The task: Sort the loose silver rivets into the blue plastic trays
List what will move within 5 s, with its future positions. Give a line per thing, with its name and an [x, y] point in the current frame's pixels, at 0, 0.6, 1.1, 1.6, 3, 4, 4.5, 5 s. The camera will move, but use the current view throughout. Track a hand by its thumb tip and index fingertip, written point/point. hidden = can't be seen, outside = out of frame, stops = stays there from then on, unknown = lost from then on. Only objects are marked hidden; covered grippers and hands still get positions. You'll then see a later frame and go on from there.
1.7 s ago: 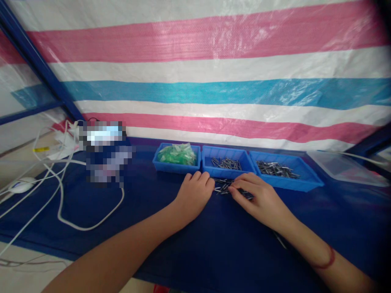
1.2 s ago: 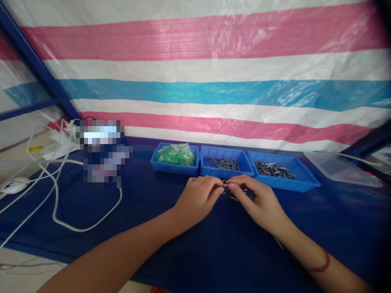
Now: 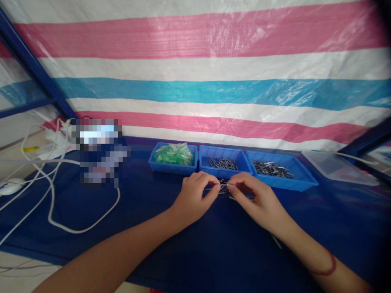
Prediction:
silver rivet: [225, 185] [270, 163] hidden hidden hidden hidden hidden hidden
silver rivet: hidden hidden [224, 189] [222, 189] [268, 163] hidden hidden hidden
silver rivet: hidden hidden hidden hidden [225, 198] [228, 193] [234, 178] hidden
left hand: [218, 187]/[220, 188] [213, 190]/[211, 190] [223, 192]/[224, 190] [221, 186]/[222, 187] [221, 198]/[220, 198] [229, 196]/[228, 192] [227, 194]/[225, 184] [222, 201]/[224, 200]
right hand: [231, 188]/[228, 187] [275, 165]/[277, 163] [227, 192]/[224, 193] [222, 196]/[216, 199] [274, 160]/[272, 163] [230, 192]/[230, 192] [244, 180]/[243, 180] [287, 161]/[287, 164]

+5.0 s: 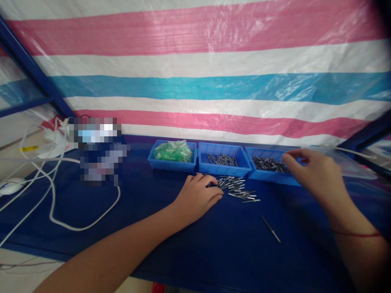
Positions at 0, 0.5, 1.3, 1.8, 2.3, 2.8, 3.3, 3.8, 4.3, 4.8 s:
silver rivet: hidden hidden [219, 182] [225, 178] [222, 183] [224, 176] [276, 162] hidden hidden hidden
silver rivet: hidden hidden hidden hidden hidden hidden [214, 182] [215, 185] [222, 181] [225, 184]
left hand: [222, 197]/[223, 196] [220, 193]/[223, 186] [216, 181]/[221, 182] [220, 180]/[221, 182] [221, 181]/[222, 184] [217, 181]/[218, 179] [212, 187]/[213, 177] [211, 183]/[210, 185] [218, 182]/[219, 184] [226, 189]/[226, 188]
right hand: [286, 156]/[286, 159] [238, 179]/[237, 181] [225, 189]/[223, 183] [232, 180]/[230, 182] [224, 192]/[219, 193] [232, 179]/[231, 180] [281, 158]/[282, 161] [247, 173]/[243, 173] [227, 184]/[223, 184] [230, 186]/[228, 185]

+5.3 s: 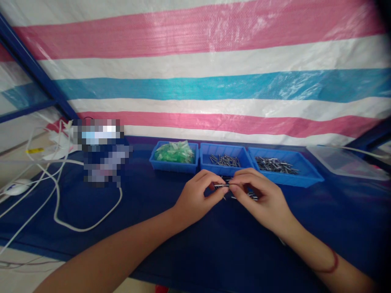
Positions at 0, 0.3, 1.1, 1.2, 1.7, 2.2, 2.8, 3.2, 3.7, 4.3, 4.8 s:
silver rivet: hidden hidden [224, 195] [224, 195] [221, 195] [226, 186] [223, 184] [226, 181] hidden hidden hidden
left hand: [227, 190]/[225, 188] [228, 191]/[225, 184] [217, 192]/[224, 188] [217, 193]/[224, 192] [220, 194]/[218, 194] [224, 186]/[227, 184] [222, 181]/[222, 182] [221, 181]/[222, 181] [201, 191]/[201, 187] [223, 186]/[230, 185] [221, 183]/[226, 181]
right hand: [233, 188]/[231, 188] [232, 190]/[229, 191] [247, 175]/[245, 175] [238, 185]/[235, 185] [224, 199]/[226, 200] [228, 193]/[225, 196] [227, 192]/[225, 197] [235, 186]/[230, 186] [300, 155]/[295, 155] [228, 198]/[223, 196] [232, 197]/[229, 202]

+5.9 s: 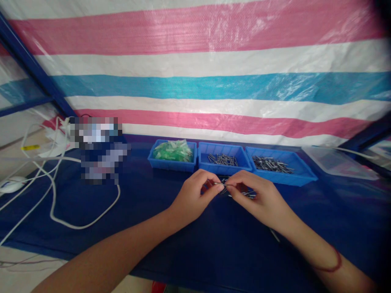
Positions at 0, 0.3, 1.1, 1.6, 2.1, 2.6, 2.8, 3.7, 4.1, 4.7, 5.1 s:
silver rivet: hidden hidden [216, 182] [218, 184] [220, 182] [224, 178] [234, 169] hidden hidden hidden hidden
silver rivet: hidden hidden hidden hidden hidden hidden hidden [215, 182] [222, 185] [219, 183] [264, 160]
left hand: [222, 187]/[220, 187] [223, 189]/[221, 184] [215, 191]/[218, 190] [218, 184]/[224, 181] [219, 183]/[220, 182] [217, 180]/[219, 178] [212, 179]/[212, 174] [210, 183]/[209, 186] [221, 186]/[220, 189] [221, 188]/[220, 183] [230, 201]/[236, 191]
right hand: [231, 189]/[227, 191] [231, 187]/[227, 188] [234, 179]/[230, 174] [222, 190]/[217, 189] [222, 188]/[220, 190] [229, 183]/[228, 184] [244, 172]/[241, 174] [230, 183]/[228, 175] [224, 186]/[224, 182] [228, 187]/[223, 188] [274, 158]/[272, 156]

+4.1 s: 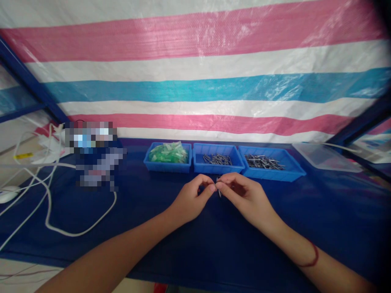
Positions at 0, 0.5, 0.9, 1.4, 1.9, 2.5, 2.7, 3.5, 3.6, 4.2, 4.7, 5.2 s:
silver rivet: [216, 185] [213, 183] [256, 158] hidden hidden hidden hidden hidden hidden hidden hidden hidden
silver rivet: hidden hidden hidden hidden hidden [217, 190] [217, 190] [218, 183] [219, 182] [216, 179] [266, 150] hidden
left hand: [215, 186]/[215, 188] [215, 187]/[215, 182] [225, 199]/[230, 190] [231, 204]/[232, 194] [221, 194]/[216, 192] [217, 192]/[212, 190] [217, 192]/[213, 190] [217, 183]/[217, 181] [217, 182]/[217, 182] [213, 179]/[215, 179] [215, 183]/[217, 178] [216, 186]/[220, 186]
right hand: [217, 186]/[218, 182] [222, 186]/[217, 187] [264, 156]/[263, 155] [249, 163]/[246, 160] [225, 185]/[221, 186] [222, 193]/[218, 194] [221, 193]/[218, 194] [219, 186]/[218, 185] [218, 186]/[217, 185] [220, 184]/[220, 183] [270, 153]/[269, 155] [249, 165]/[246, 165]

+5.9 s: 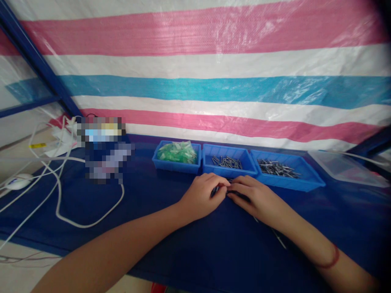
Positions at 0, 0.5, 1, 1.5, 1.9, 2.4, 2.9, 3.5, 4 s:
silver rivet: [229, 190] [228, 190] [228, 183] [224, 188] [225, 188] [232, 181] [289, 164] hidden hidden
left hand: [225, 188]/[230, 187] [225, 189]/[230, 188] [226, 184]/[227, 184] [226, 183]/[227, 182] [227, 184]/[227, 184] [226, 183]/[227, 181] [227, 189]/[231, 189] [230, 199]/[233, 201] [231, 201]/[233, 202]
right hand: [232, 195]/[226, 194] [231, 192]/[229, 194] [234, 187]/[230, 186] [229, 190]/[227, 190] [228, 191]/[223, 191] [239, 184]/[238, 183] [293, 162]/[294, 166] [267, 217]/[278, 222] [269, 224]/[273, 231]

